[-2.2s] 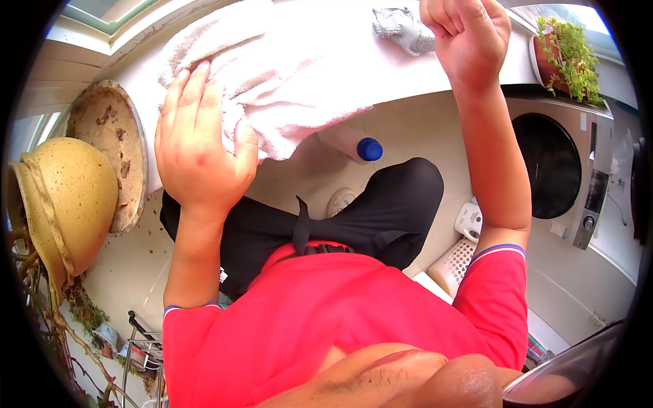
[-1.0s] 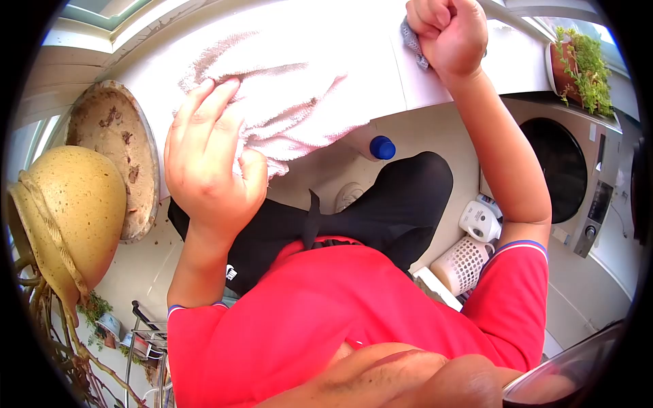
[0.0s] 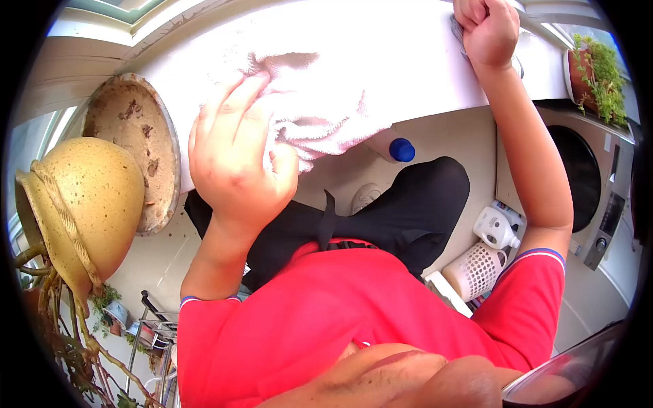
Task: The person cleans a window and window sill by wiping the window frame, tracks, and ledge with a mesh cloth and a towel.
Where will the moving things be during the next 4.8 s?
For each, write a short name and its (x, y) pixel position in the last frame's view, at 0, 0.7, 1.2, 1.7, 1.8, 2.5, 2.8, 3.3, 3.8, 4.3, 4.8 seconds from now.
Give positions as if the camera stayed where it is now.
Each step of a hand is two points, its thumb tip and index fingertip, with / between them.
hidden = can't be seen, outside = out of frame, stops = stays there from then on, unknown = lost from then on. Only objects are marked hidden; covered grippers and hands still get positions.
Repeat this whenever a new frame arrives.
white towel: (296, 102) (314, 92) (299, 100) (278, 77) (278, 77) (278, 77) (278, 77) (278, 77) (278, 77) (278, 77) hidden
gray mesh cloth: (459, 33) (446, 39) (436, 58) (447, 47) (445, 45) (454, 26) (461, 49) (389, 29) (484, 53) (477, 44) (497, 80)
left hand: (264, 141)/(274, 97) (265, 135)/(274, 93) (271, 128)/(265, 87) (426, 94)/(436, 40) (424, 104)/(435, 52) (455, 78)/(456, 29) (461, 102)/(463, 59) (382, 105)/(369, 48) (481, 106)/(479, 67) (460, 93)/(463, 56) (508, 99)/(517, 38)
right hand: outside/(483, 14) outside/(351, 30) (576, 55)/(551, 63) (411, 86)/(419, 42) (421, 100)/(428, 51) (449, 85)/(460, 28) (453, 118)/(468, 55) (376, 136)/(377, 40) (465, 123)/(488, 64) (455, 110)/(471, 55) (508, 92)/(506, 84)

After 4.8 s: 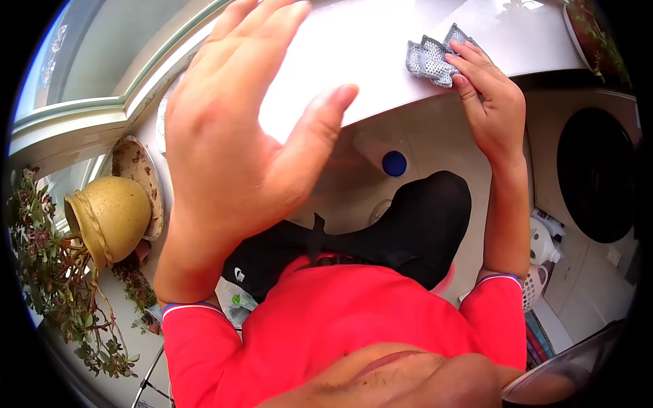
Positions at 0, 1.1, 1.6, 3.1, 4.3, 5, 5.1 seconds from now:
white towel: hidden (517, 75) (502, 56) (532, 14) (498, 26) (343, 73) (419, 52)
gray mesh cloth: (441, 59) (556, 127) (541, 112) (222, 163) (204, 178) (203, 170) (189, 155)
left hand: (328, 87)/(304, 9) (552, 69)/(540, 14) (492, 32)/(495, 7) (198, 158)/(200, 138) (184, 172)/(188, 150) (159, 168)/(177, 140) (143, 151)/(163, 123)
right hand: (456, 69)/(454, 60) (567, 146)/(572, 121) (561, 130)/(553, 107) outside (481, 4)/outside (341, 61)/(337, 32) (425, 30)/(433, 6)

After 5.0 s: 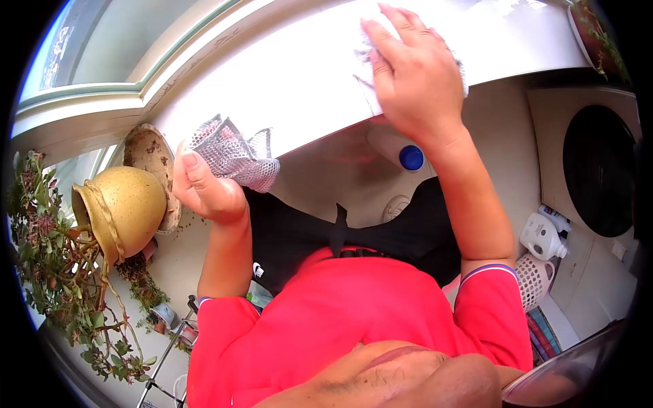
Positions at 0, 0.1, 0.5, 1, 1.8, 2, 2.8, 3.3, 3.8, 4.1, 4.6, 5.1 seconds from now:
white towel: (380, 63) (446, 48) (450, 63) (441, 68) (435, 69) (434, 70) (447, 76) (444, 77) (442, 79) (442, 78) (441, 76) (445, 80)
gray mesh cloth: (235, 155) (220, 138) (262, 35) (294, 60) (161, 129) (277, 75) (326, 60) (345, 60) (338, 91) (392, 96) (384, 86) (340, 85)
left hand: (185, 152)/(204, 125) (168, 133)/(190, 106) (245, 10)/(225, 8) (285, 10)/outside (76, 66)/(122, 13) (219, 12)/outside (352, 117)/(368, 111) (353, 118)/(371, 118) (344, 75)/(338, 32) (348, 129)/(370, 114) (374, 46)/(365, 37) (312, 60)/(305, 57)
right hand: (378, 52)/(373, 25) (453, 28)/(459, 7) (463, 17)/(468, 1) (446, 4)/(448, 6) (442, 6)/(445, 8) (442, 7)/(445, 8) outside outside outside outside outside (437, 4)/(443, 0)

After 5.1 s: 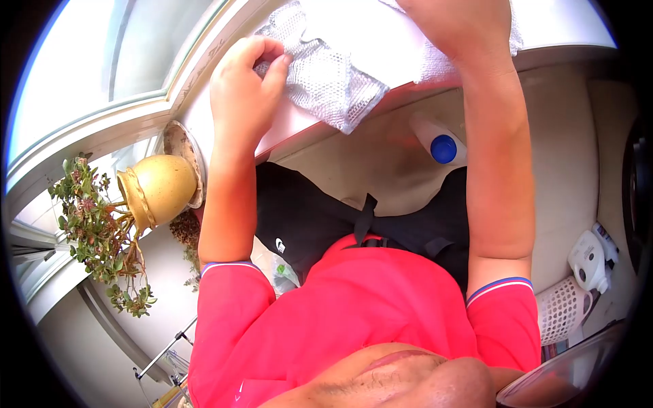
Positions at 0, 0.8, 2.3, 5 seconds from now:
white towel: (441, 56) (528, 10) stops
gray mesh cloth: (321, 76) (289, 91) outside (371, 51)
left hand: (284, 57)/(278, 55) (265, 106)/(262, 81) outside (350, 22)/(334, 55)
right hand: outside (311, 105)/(300, 45) unknown

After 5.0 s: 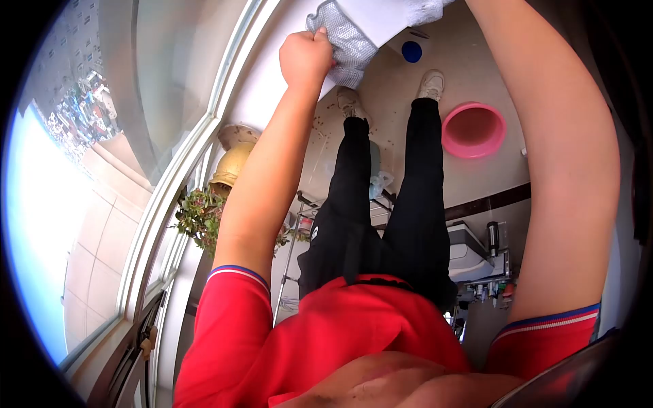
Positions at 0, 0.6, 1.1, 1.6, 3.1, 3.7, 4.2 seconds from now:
gray mesh cloth: (345, 43) (343, 42) (341, 41) (349, 46) hidden (291, 77) (312, 68)

